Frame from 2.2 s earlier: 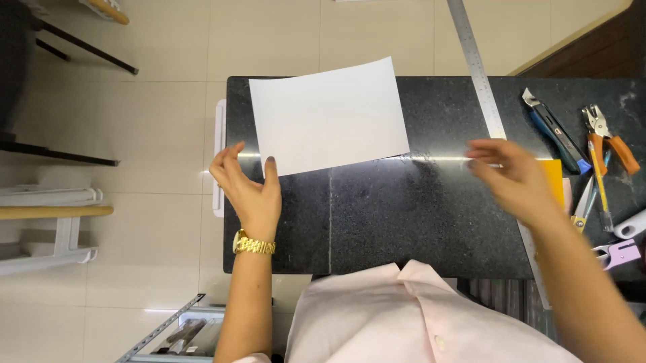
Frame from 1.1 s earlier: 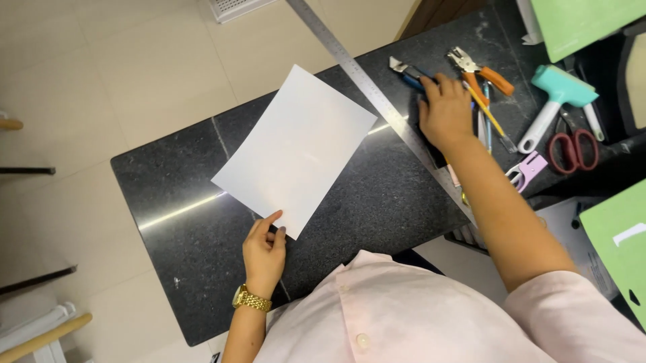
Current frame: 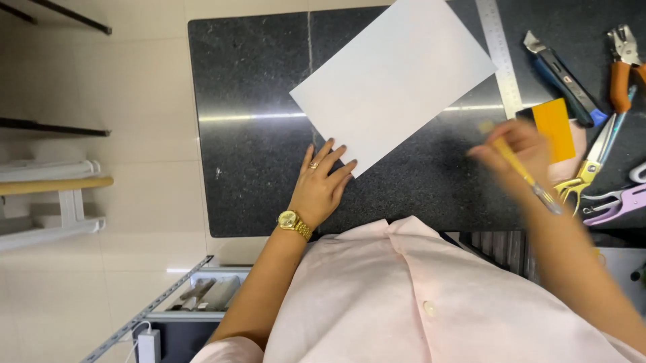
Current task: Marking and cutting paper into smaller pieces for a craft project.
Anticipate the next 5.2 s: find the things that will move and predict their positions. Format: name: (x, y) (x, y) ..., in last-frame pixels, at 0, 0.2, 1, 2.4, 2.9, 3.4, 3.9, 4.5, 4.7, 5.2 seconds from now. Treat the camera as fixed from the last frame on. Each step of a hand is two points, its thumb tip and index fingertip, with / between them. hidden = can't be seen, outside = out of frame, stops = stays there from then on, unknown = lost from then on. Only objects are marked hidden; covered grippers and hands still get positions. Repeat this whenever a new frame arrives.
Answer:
white paper sheet: (394, 83) (394, 83) (394, 83) (432, 67) (418, 80) (413, 84) stops
yellow pen-style craft knife: (520, 169) (432, 196) (403, 208) (484, 142) (448, 163) (426, 170) (420, 175) stops
left hand: (347, 175)/(356, 165) (351, 175)/(357, 162) (345, 178)/(357, 172) (386, 145)/(376, 129) (360, 146)/(367, 129) (352, 152)/(371, 141) stops
right hand: (481, 142)/(492, 140) (402, 171)/(394, 170) (368, 182)/(372, 187) (429, 121)/(433, 117) (400, 144)/(404, 139) (381, 144)/(389, 155) stops

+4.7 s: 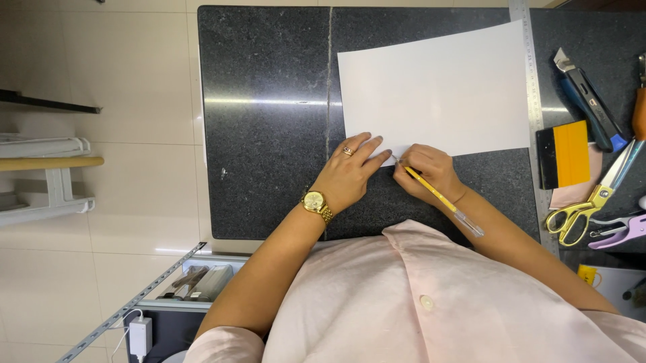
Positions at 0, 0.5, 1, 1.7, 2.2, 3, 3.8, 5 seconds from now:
yellow pen-style craft knife: (438, 196) (438, 194) (436, 197) (441, 193) (439, 192) (442, 190) (443, 188) (478, 170)
left hand: (370, 161)/(387, 154) (367, 163)/(387, 154) (368, 163)/(387, 154) (366, 163)/(388, 153) (366, 164)/(387, 153) (366, 162)/(389, 153) (389, 157)/(388, 150) (390, 152)/(388, 145)
right hand: (397, 160)/(406, 174) (397, 160)/(406, 173) (396, 162)/(405, 172) (396, 160)/(409, 173) (397, 160)/(408, 172) (395, 157)/(406, 169) (397, 157)/(406, 169) (429, 144)/(433, 139)

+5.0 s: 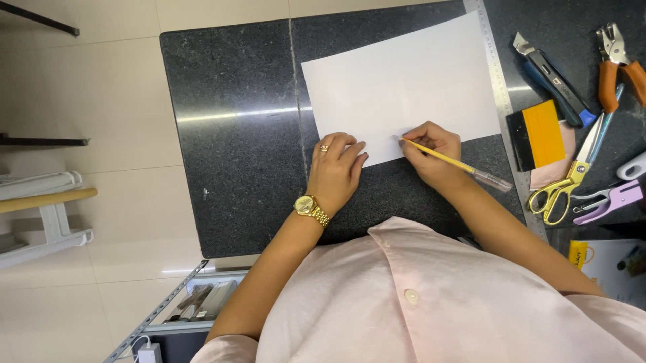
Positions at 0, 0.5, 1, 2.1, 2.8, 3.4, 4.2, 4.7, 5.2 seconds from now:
white paper sheet: (401, 96) (401, 96) (401, 96) (401, 96) (385, 112) (368, 110) (362, 110) stops
yellow pen-style craft knife: (453, 162) (448, 163) (441, 145) (549, 189) (472, 184) (469, 179) (458, 191) (452, 198) (457, 191)
left hand: (364, 155)/(362, 148) (355, 151)/(360, 148) (349, 159)/(346, 157) (491, 176)/(494, 179) (416, 157)/(413, 136) (393, 163)/(395, 151) (389, 162)/(399, 155) stops
right hand: (403, 142)/(407, 137) (400, 138)/(395, 133) (415, 108)/(406, 104) (536, 136)/(544, 129) (431, 152)/(436, 145) (423, 149)/(424, 145) (414, 159)/(422, 171) stops

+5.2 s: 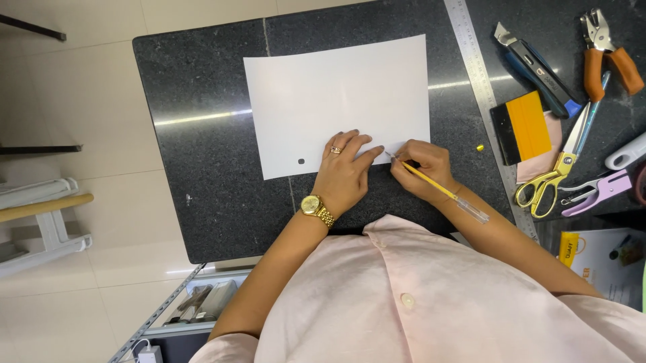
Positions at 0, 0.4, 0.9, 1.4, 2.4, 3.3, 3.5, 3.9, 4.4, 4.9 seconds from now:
yellow pen-style craft knife: (438, 187) (438, 187) (437, 188) (441, 181) (447, 170) (458, 191) (464, 192) (469, 200) (470, 192) (498, 184)
small yellow paper cutout: hidden hidden hidden hidden (387, 151) (388, 195) (397, 200) (404, 196) (408, 198) hidden
left hand: (368, 160)/(381, 151) (365, 162)/(383, 151) (365, 162)/(384, 152) (367, 160)/(383, 150) (380, 153)/(382, 151) (385, 199)/(387, 200) (397, 204)/(394, 208) (404, 198)/(399, 205) (405, 198)/(402, 205) (398, 184)/(396, 142)
right hand: (393, 156)/(401, 167) (393, 155)/(401, 167) (390, 156)/(398, 167) (395, 153)/(403, 162) (396, 150)/(399, 155) (393, 195)/(396, 183) (398, 197)/(401, 188) (407, 195)/(409, 186) (407, 198)/(410, 189) (471, 153)/(470, 153)

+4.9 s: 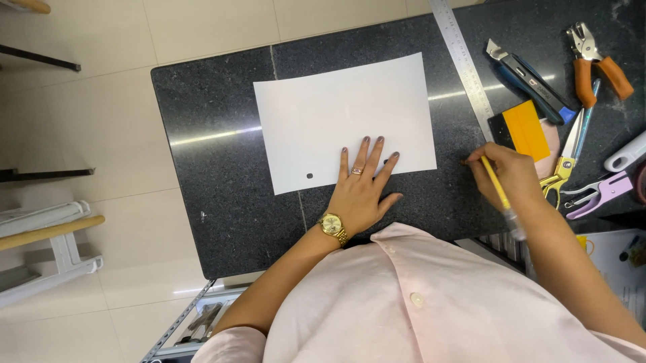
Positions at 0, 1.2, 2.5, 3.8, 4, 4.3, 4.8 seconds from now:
white paper sheet: (346, 125) (343, 139) stops
yellow pen-style craft knife: (500, 190) (444, 164) (443, 172) (443, 173) (443, 173) (444, 173) (463, 164)
left hand: (403, 194)/(398, 154) (396, 188)/(391, 164) (394, 166)/(395, 141) (394, 167)/(394, 142) (393, 165)/(394, 136) (392, 167)/(397, 137) (399, 153)/(399, 137)
right hand: (472, 162)/(471, 161) (406, 136)/(412, 133) (405, 139)/(410, 148) (405, 139)/(409, 149) (404, 140)/(409, 149) (407, 140)/(410, 150) (415, 138)/(419, 143)

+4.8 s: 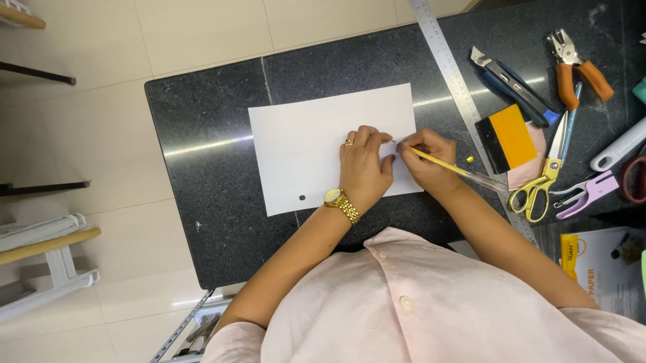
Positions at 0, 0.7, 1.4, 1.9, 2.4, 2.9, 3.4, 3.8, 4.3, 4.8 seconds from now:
yellow pen-style craft knife: (452, 168) (550, 206) (536, 195) (438, 166) (404, 161) (402, 162) (392, 173) stops
left hand: (390, 159)/(389, 143) (449, 168)/(449, 172) (398, 191)/(410, 186) (351, 190)/(347, 167) (348, 167)/(341, 150) stops
right hand: (405, 144)/(408, 148) (488, 165)/(490, 171) (482, 153)/(483, 158) (400, 131)/(403, 123) (362, 140)/(366, 144) (359, 140)/(365, 149) (352, 141)/(358, 153) stops

